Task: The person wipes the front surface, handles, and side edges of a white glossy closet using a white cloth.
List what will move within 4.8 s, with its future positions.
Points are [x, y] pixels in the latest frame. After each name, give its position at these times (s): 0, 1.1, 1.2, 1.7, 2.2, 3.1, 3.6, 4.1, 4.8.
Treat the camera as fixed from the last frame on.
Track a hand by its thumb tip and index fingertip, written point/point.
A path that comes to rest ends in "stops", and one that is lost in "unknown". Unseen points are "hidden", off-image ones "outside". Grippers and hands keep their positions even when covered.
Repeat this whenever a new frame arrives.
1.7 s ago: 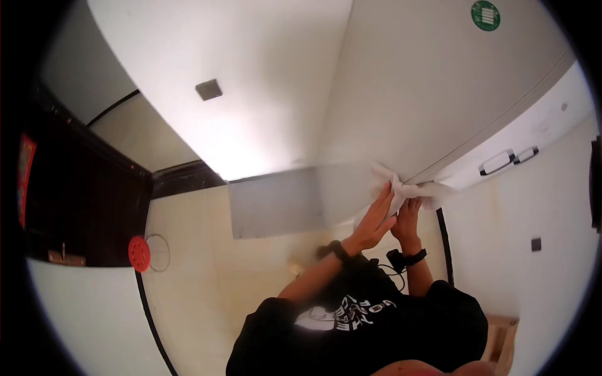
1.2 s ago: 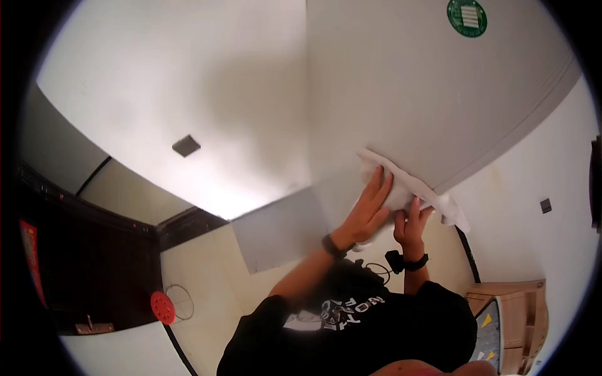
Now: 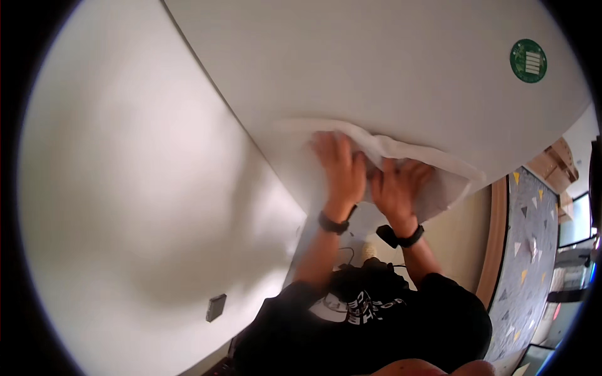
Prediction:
white cloth: [378, 160] [437, 167] [431, 178] [424, 177] [408, 183] [408, 196] [414, 187] [392, 190] [397, 178]
left hand: [360, 154]/[342, 131] [435, 174]/[439, 153] [421, 183]/[424, 164] [415, 179]/[401, 154] [405, 186]/[384, 165] [390, 200]/[371, 180] [394, 214]/[363, 200] [379, 227]/[359, 218] [380, 204]/[365, 201]
right hand: [379, 170]/[390, 144] [449, 184]/[477, 167] [439, 192]/[467, 176] [443, 175]/[472, 147] [421, 188]/[451, 149] [416, 186]/[430, 154] [412, 192]/[416, 158] [391, 199]/[391, 176] [396, 171]/[397, 154]

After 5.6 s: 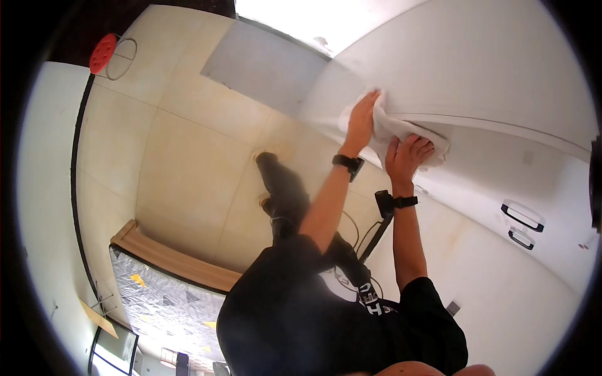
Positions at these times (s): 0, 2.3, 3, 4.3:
white cloth: [390, 132] [460, 148] [465, 153] [512, 219]
left hand: [372, 104]/[378, 92] [447, 116]/[466, 84] [453, 124]/[478, 102] [489, 204]/[511, 199]
right hand: [396, 138]/[416, 131] [479, 155]/[502, 156] [484, 157]/[507, 154] [522, 220]/[534, 224]

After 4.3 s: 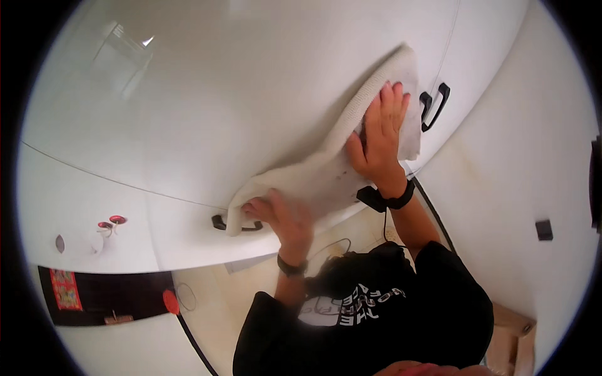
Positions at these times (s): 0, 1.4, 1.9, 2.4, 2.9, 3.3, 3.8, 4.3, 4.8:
white cloth: [331, 167] [360, 187] [338, 178] [293, 157] [284, 202] [289, 208] [310, 181] [414, 153] [475, 76]
left hand: [303, 202]/[273, 190] [341, 200]/[323, 198] [336, 193]/[320, 183] [286, 171]/[269, 147] [268, 205]/[244, 200] [290, 220]/[269, 208] [315, 200]/[296, 183] [399, 173]/[402, 154] [467, 95]/[473, 69]
right hand: [348, 132]/[362, 96] [372, 172]/[363, 158] [371, 180]/[362, 160] [341, 156]/[346, 121] [310, 181]/[294, 167] [308, 200]/[291, 191] [340, 168]/[320, 153] [419, 147]/[418, 132] [490, 72]/[499, 58]

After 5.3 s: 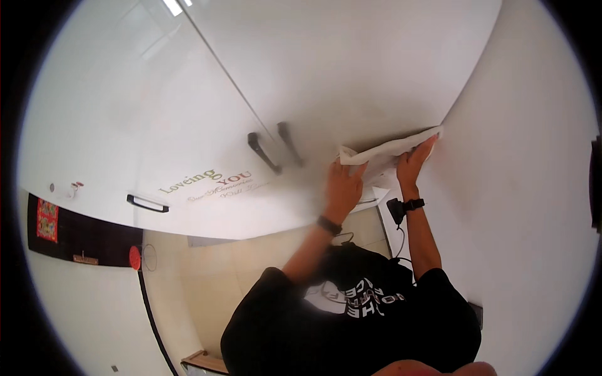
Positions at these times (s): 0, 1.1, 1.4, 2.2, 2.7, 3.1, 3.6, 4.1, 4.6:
white cloth: [384, 158] [347, 171] [340, 176] [297, 198] [257, 196] [224, 178] [243, 198] [231, 206] [236, 203]
left hand: [357, 178]/[363, 158] [326, 192]/[322, 171] [325, 195]/[314, 176] [278, 211]/[259, 196] [242, 201]/[218, 189] [212, 183]/[188, 172] [235, 208]/[221, 196] [228, 220]/[216, 208] [204, 239]/[195, 240]
right hand: [410, 150]/[432, 133] [370, 161]/[390, 136] [364, 161]/[382, 139] [330, 195]/[323, 176] [286, 199]/[274, 179] [264, 170]/[258, 145] [251, 190]/[249, 168] [235, 207]/[222, 194] [244, 200]/[226, 189]

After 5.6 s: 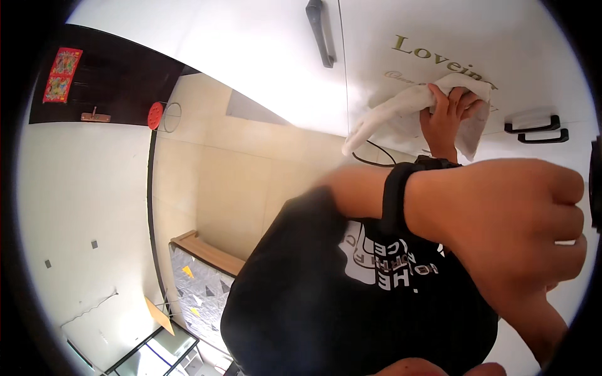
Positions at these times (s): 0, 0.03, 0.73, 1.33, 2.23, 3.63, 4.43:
white cloth: [414, 105] [412, 103] [408, 112] [411, 99] [438, 89] [448, 135] [432, 123]
left hand: [523, 276]/[550, 244] [506, 269]/[557, 247] [439, 188]/[447, 183] [395, 117]/[397, 95] [418, 90]/[412, 60] [423, 143]/[422, 127] [426, 140]/[428, 123]
right hand: [428, 103]/[429, 81] [429, 103]/[430, 81] [420, 108]/[423, 86] [444, 98]/[468, 85] [467, 96]/[484, 79] [467, 146]/[476, 134] [452, 142]/[455, 127]

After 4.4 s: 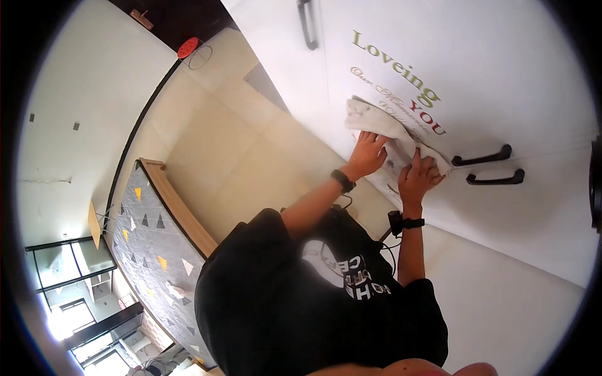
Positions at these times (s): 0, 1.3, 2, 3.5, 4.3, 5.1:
white cloth: [395, 136] [302, 69] [280, 40] [291, 33] [305, 12] outside
left hand: [383, 148]/[390, 132] [294, 70]/[289, 51] [263, 37]/[279, 31] [289, 23]/[312, 3] [298, 8]/outside outside
right hand: [410, 165]/[417, 149] [321, 88]/[320, 69] [281, 57]/[286, 36] [280, 59]/[284, 60] [288, 37]/[259, 41] [331, 11]/[336, 5]

